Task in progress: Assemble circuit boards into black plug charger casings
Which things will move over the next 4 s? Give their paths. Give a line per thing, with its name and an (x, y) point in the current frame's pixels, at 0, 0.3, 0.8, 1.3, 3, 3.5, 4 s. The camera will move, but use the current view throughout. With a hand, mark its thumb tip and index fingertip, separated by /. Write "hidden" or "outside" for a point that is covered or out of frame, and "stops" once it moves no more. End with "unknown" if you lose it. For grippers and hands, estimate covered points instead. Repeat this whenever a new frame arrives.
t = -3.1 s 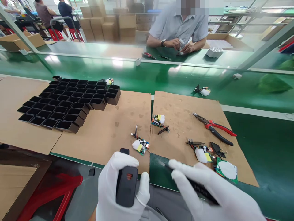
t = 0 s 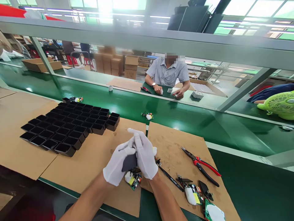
dark gray plug charger: (130, 162) (120, 162) (106, 149) (107, 155) (113, 166) stops
black charger casing: (112, 123) (112, 123) (112, 123) (112, 123) (143, 163) outside outside
circuit board with black plug cap: (148, 116) (148, 116) (148, 116) (148, 116) hidden outside outside
left hand: (138, 151)/(132, 151) (130, 163)/(129, 159) (111, 145)/(108, 144) (103, 145)/(103, 147) (142, 169)/(142, 162) outside outside
right hand: (134, 132)/(131, 129) (149, 131)/(141, 127) (143, 131)/(136, 131) (135, 118)/(138, 121) unknown

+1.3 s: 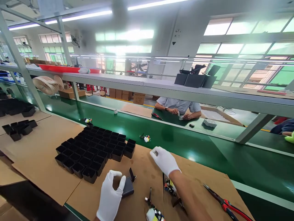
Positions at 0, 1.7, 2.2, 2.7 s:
dark gray plug charger: (127, 187) (139, 200) stops
black charger casing: (129, 150) (166, 200) outside outside
circuit board with black plug cap: (146, 139) hidden outside outside
left hand: (123, 175)/(121, 177) (163, 207)/(164, 198) outside outside

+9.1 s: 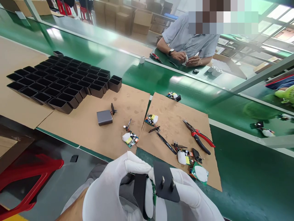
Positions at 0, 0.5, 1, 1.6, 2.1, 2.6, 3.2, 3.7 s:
black charger casing: hidden (146, 194) (142, 181) (107, 140) (128, 143) (127, 143) (110, 145) (139, 162)
circuit board with black plug cap: (151, 195) (150, 196) (144, 174) (107, 137) (130, 124) (134, 124) (114, 137) (140, 139)
right hand: (145, 207)/(150, 182) (143, 197)/(147, 168) unknown

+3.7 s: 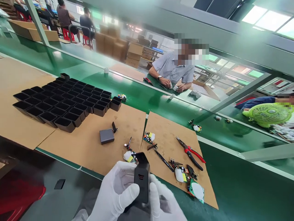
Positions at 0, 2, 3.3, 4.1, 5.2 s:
black tweezers: (164, 160) (160, 200) (152, 195) (149, 193) (167, 190)
black charger casing: (142, 181) (133, 183) (129, 179) (127, 178) (129, 184)
circuit board with black plug cap: (141, 158) (126, 162) (124, 160) (122, 161) (127, 160)
left hand: (139, 186)/(136, 168) (137, 192)/(123, 177) (132, 185)/(119, 173) (128, 183)/(120, 177) (127, 183)/(119, 175)
right hand: (156, 180)/(154, 178) (154, 192)/(146, 172) (149, 184)/(140, 171) (143, 181)/(131, 182) (157, 181)/(150, 176)

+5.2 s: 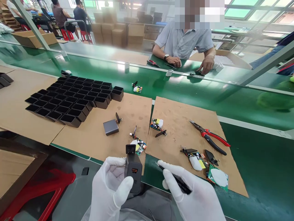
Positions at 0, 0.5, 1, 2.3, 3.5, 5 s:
black tweezers: (177, 180) (167, 183) (156, 186) (164, 152) stops
black charger casing: (133, 174) (133, 173) (131, 172) (105, 153) (112, 145) (109, 148)
circuit board with black plug cap: (131, 150) (125, 149) (123, 152) (97, 138) (113, 140) (112, 143)
left hand: (131, 173)/(124, 165) (131, 177)/(122, 168) (134, 178)/(121, 173) (109, 154)/(97, 150) (113, 142)/(110, 140) (113, 149)/(110, 141)

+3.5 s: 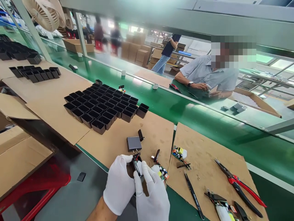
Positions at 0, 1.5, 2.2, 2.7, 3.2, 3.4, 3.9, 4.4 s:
left hand: (135, 164)/(133, 161) (135, 172)/(135, 164) (135, 168)/(134, 169) (133, 167)/(133, 166) (131, 167)/(132, 165) (132, 166)/(131, 167) (133, 167)/(132, 170) (131, 168)/(131, 168)
right hand: (139, 174)/(143, 162) (142, 175)/(140, 170) (139, 172)/(137, 167) (140, 173)/(137, 166) (142, 178)/(136, 165) (139, 175)/(133, 166) (137, 169)/(135, 171) (140, 178)/(135, 166)

